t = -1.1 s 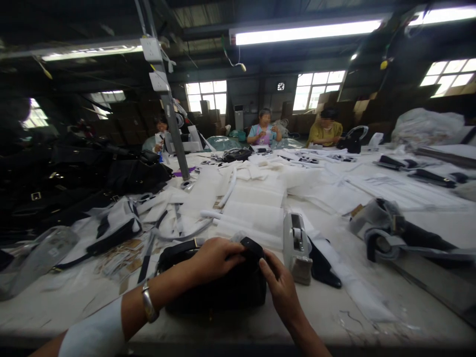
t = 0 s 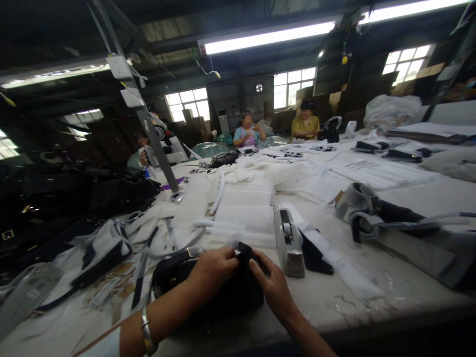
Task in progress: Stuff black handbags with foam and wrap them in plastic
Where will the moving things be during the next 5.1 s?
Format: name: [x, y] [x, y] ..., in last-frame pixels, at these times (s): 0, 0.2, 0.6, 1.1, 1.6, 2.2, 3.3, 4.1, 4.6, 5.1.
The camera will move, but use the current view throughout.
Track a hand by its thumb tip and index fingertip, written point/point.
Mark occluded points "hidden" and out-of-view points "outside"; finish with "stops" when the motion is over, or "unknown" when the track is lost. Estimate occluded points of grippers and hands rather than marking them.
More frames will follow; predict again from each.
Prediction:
black handbag with gold clasp: [216, 293] [215, 295] [212, 298] [216, 295] [216, 300] [214, 298] [208, 295] [214, 290] [215, 284] [209, 301]
left hand: [235, 266]/[235, 268] [234, 277]/[237, 277] [238, 279]/[237, 282] [239, 274]/[238, 276] [237, 272]/[236, 275] [238, 276]/[242, 277] [203, 284]/[220, 255] [194, 294]/[227, 260] [191, 270]/[221, 246] [208, 251]/[207, 242]
right hand: [250, 261]/[246, 250] [250, 262]/[247, 251] [248, 264]/[245, 253] [250, 263]/[247, 252] [251, 263]/[246, 252] [251, 261]/[246, 252] [249, 260]/[245, 252] [249, 258]/[245, 250] [249, 250]/[244, 245] [242, 239]/[245, 255]

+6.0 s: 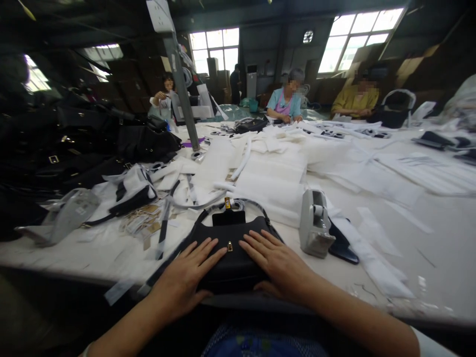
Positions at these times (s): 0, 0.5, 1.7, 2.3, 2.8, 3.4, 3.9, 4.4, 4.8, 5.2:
thin white foam sheet: [271, 186] [271, 186] [271, 186] [271, 186] [255, 177] [224, 248] [224, 252] [223, 250] [225, 244] [227, 246]
left hand: [203, 288]/[225, 249] [205, 267]/[226, 256] unknown
right hand: [256, 288]/[238, 243] [255, 262]/[235, 249] [265, 186]/[265, 179] [272, 177]/[274, 172] [270, 171]/[269, 171] [232, 269]/[221, 248] [235, 276]/[221, 254] [225, 281]/[220, 254] [222, 284]/[224, 249] [249, 259]/[233, 249]

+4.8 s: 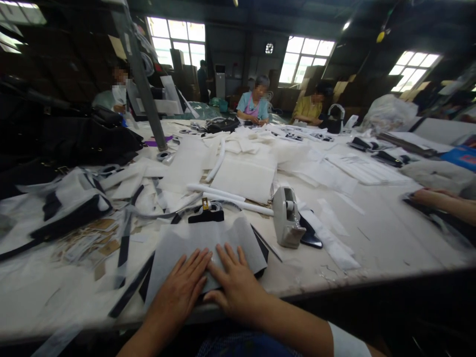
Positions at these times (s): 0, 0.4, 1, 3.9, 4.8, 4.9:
black handbag with gold clasp: [207, 260] [208, 259] [207, 259] [206, 234] stops
thin white foam sheet: [205, 253] [207, 254] [207, 253] [207, 238] stops
left hand: [203, 278]/[211, 255] [203, 278]/[211, 255] [202, 280]/[213, 260] [196, 236]/[195, 235] [184, 228]/[188, 229] [183, 229]/[188, 230]
right hand: [204, 298]/[204, 258] [232, 263]/[214, 256] [231, 273]/[212, 263] [220, 233]/[222, 232] [225, 225]/[225, 230] [227, 226]/[222, 229]

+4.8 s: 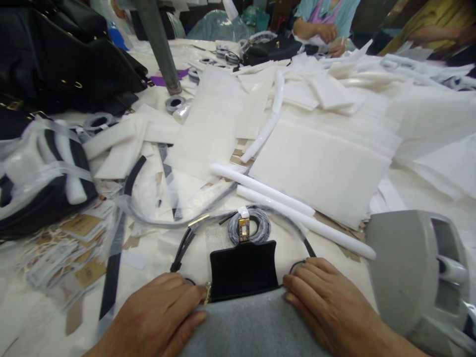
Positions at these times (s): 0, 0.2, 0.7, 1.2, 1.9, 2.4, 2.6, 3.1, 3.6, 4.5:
black handbag with gold clasp: [244, 312] [244, 310] [246, 313] [256, 347] outside outside outside outside outside outside
thin white foam sheet: [245, 329] [246, 327] [249, 327] [253, 347] outside outside outside outside outside outside
left hand: [203, 313]/[212, 297] [202, 302]/[212, 288] [212, 310]/[227, 292] unknown
right hand: [287, 292]/[284, 296] [287, 283]/[274, 280] [279, 288]/[266, 280] outside/[273, 290] outside/[266, 306] [252, 277]/[246, 238] [238, 263]/[232, 243] outside outside outside

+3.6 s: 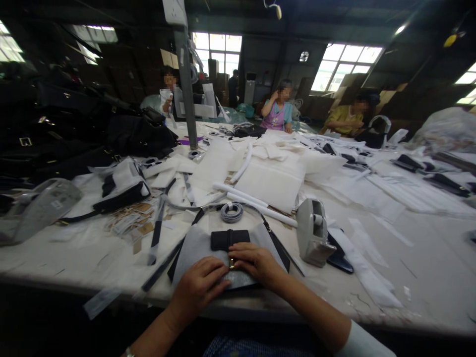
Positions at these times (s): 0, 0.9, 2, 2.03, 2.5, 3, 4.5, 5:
thin white foam sheet: [227, 260] [227, 260] [215, 257] [214, 257] [210, 258] [209, 259] hidden hidden
right hand: [234, 265]/[227, 256] [233, 260]/[229, 261] [232, 264]/[232, 261] [232, 263]/[232, 261] [232, 262]/[230, 264] [230, 264]/[234, 263] [265, 175]/[264, 171] [269, 153]/[271, 149]

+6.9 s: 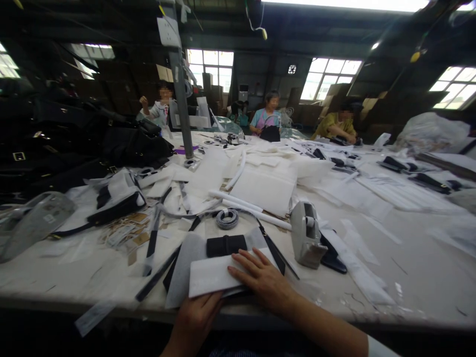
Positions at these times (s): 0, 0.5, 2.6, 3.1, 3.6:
black handbag with gold clasp: [225, 266] [229, 265] hidden hidden [234, 261]
folded white foam pad: [227, 272] [231, 270] hidden hidden [229, 256]
narrow white foam strip: hidden hidden [378, 273] [364, 275] [379, 310]
left hand: [218, 299]/[226, 288] [234, 299]/[240, 277] unknown
right hand: [247, 282]/[228, 270] [238, 286]/[228, 270] [326, 237]/[317, 235] [347, 244]/[349, 250] [349, 258]/[337, 253]

